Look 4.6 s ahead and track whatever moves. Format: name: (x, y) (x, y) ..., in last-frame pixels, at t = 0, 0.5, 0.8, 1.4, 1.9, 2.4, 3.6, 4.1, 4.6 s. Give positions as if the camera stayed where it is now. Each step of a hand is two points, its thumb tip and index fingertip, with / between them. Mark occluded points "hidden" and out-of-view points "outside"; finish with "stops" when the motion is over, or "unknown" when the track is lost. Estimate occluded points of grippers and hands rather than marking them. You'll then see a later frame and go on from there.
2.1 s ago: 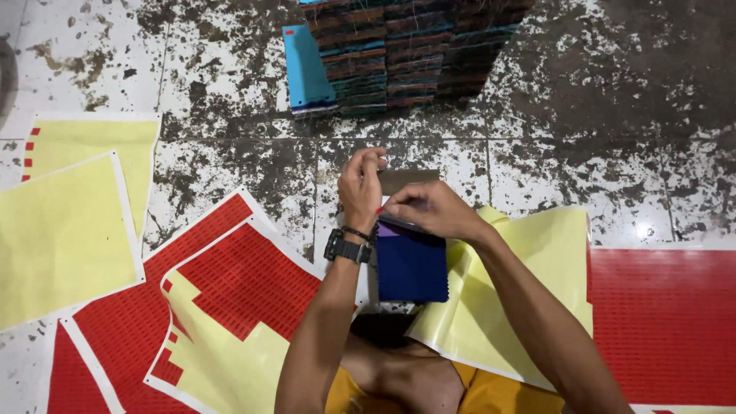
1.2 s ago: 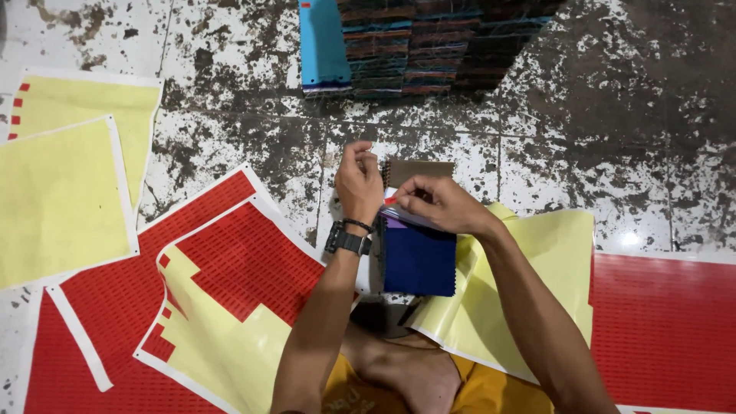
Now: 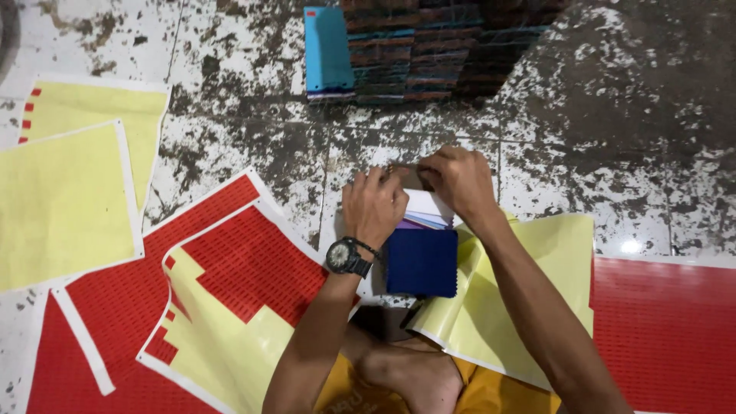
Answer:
fabric swatch book: (421, 232) (415, 232) (418, 232) (415, 225) (415, 229) (410, 234) (451, 235) stops
yellow backing sheet with a strip of red stickers: (520, 297) (520, 297) (520, 297) (520, 297) (520, 297) (520, 297) (519, 289) (516, 287) (504, 291)
left hand: (394, 187)/(394, 181) (390, 169)/(404, 176) (385, 166)/(400, 172) (389, 169)/(396, 169) (387, 194)/(379, 169) (394, 228)/(374, 196) (546, 334)/(551, 294) (570, 317)/(577, 298) (575, 307)/(566, 300)
right hand: (426, 176)/(424, 168) (421, 216)/(426, 203) (413, 217)/(408, 180) (435, 233)/(431, 219) (448, 219)/(457, 193) (446, 208)/(449, 189) (586, 316)/(590, 315) (575, 312)/(583, 313) (563, 307)/(569, 307)

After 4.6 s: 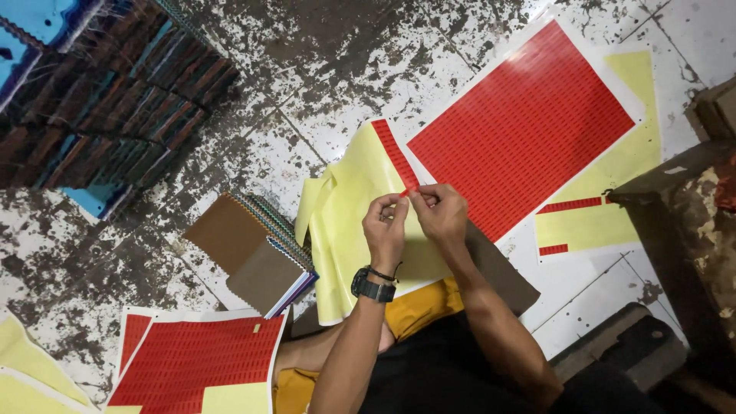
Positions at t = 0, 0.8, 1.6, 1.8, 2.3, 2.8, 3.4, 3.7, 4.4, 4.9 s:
left hand: (406, 199)/(401, 196) (404, 200)/(388, 189) (400, 196)/(375, 175) (397, 195)/(374, 176) (406, 188)/(376, 166) (397, 191)/(371, 172) (397, 191)/(371, 174) (398, 191)/(373, 174) (348, 182)/(355, 169) (352, 183)/(356, 169)
right hand: (413, 197)/(420, 190) (409, 193)/(418, 187) (406, 189)/(415, 182) (408, 190)/(413, 184) (414, 186)/(409, 182) (402, 184)/(413, 181) (404, 184)/(415, 179) (407, 185)/(413, 179) (370, 219)/(379, 203) (401, 177)/(409, 172)

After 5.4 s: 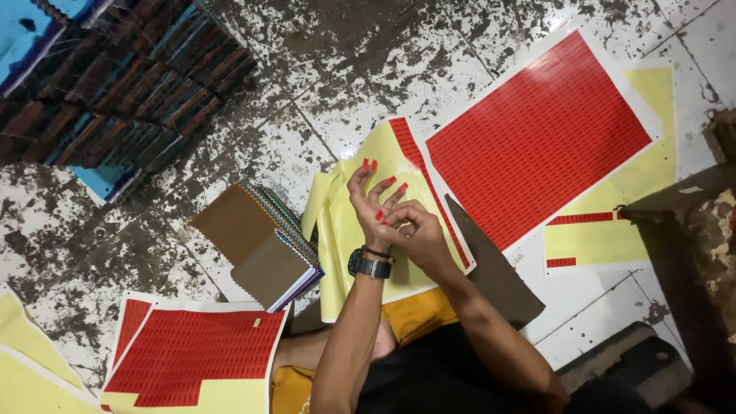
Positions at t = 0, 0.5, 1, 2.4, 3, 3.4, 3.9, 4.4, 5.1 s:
fabric swatch book: (256, 246) (256, 246) (256, 246) (259, 248) (282, 243) (287, 244) (286, 238) (277, 244) (292, 237)
left hand: (356, 183)/(367, 168) (356, 186)/(368, 172) (277, 202)/(288, 182) (195, 270)/(190, 252) (212, 254)/(205, 236) (218, 256)/(211, 237) (195, 263)/(171, 246) (205, 260)/(180, 240) (216, 250)/(211, 231)
right hand: (379, 233)/(387, 222) (411, 178)/(421, 172) (345, 247)/(352, 240) (222, 231)/(221, 228) (225, 228)/(223, 226) (237, 218)/(222, 209) (255, 237)/(244, 228) (219, 226)/(223, 223) (245, 205)/(238, 200)

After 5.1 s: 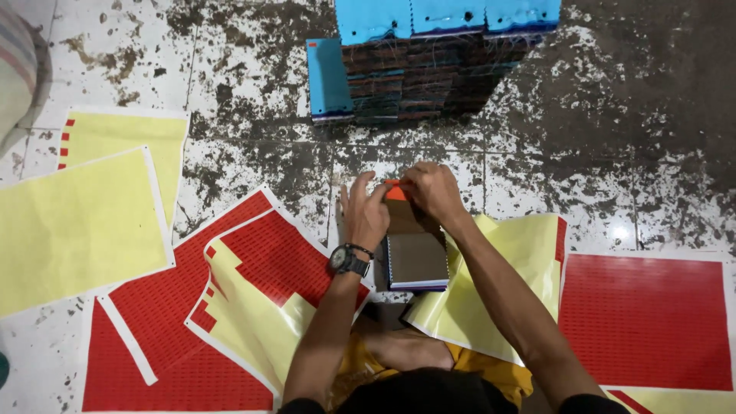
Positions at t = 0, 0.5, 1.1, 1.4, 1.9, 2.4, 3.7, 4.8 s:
left hand: (377, 201)/(387, 186) (371, 203)/(379, 181) (369, 203)/(379, 189) (376, 195)/(388, 187) (362, 198)/(369, 178) (371, 196)/(377, 179) (379, 202)/(390, 188) (377, 189)/(382, 182)
right hand: (407, 186)/(407, 179) (397, 201)/(396, 196) (400, 190)/(400, 192) (400, 191)/(399, 188) (402, 185)/(409, 189) (400, 207)/(402, 199) (413, 189)/(413, 186) (412, 195)/(410, 197)

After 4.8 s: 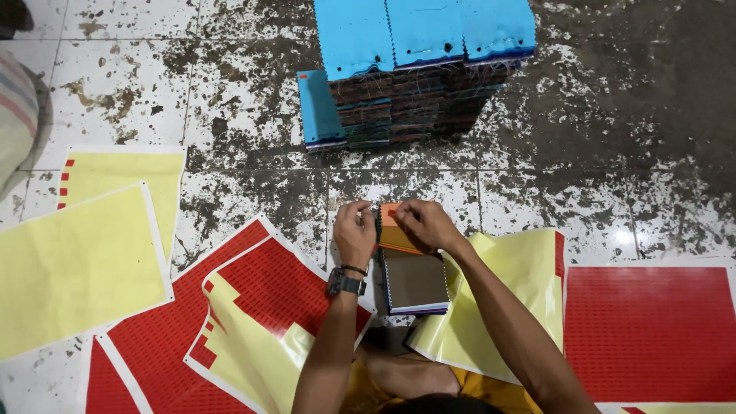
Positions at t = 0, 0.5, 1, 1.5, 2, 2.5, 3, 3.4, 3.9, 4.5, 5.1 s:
left hand: (365, 213)/(370, 206) (377, 220)/(382, 215) (365, 221)/(373, 211) (375, 202)/(385, 200) (361, 215)/(365, 209) (373, 220)/(384, 214) (364, 223)/(377, 210) (373, 199)/(386, 197) (364, 196)/(374, 194) (355, 199)/(357, 189) (372, 225)/(379, 219)
right hand: (400, 217)/(398, 219) (397, 217)/(396, 216) (401, 211)/(405, 214) (393, 246)/(389, 243) (397, 220)/(395, 222) (393, 217)/(394, 216) (404, 214)/(404, 210) (396, 243)/(392, 237) (389, 242)/(385, 239) (385, 235)/(382, 231) (393, 220)/(393, 218)

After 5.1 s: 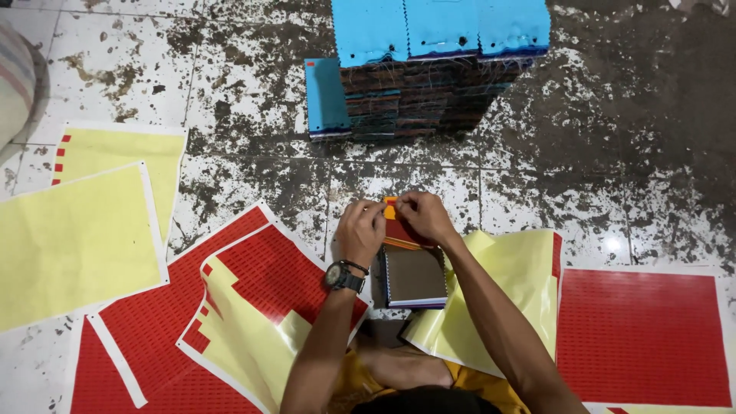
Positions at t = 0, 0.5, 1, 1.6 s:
left hand: (375, 214)/(382, 208) (382, 212)/(388, 206) (377, 208)/(385, 197) (377, 198)/(383, 204)
right hand: (396, 209)/(396, 208) (409, 200)/(409, 184) (414, 213)/(418, 210) (400, 222)/(398, 198)

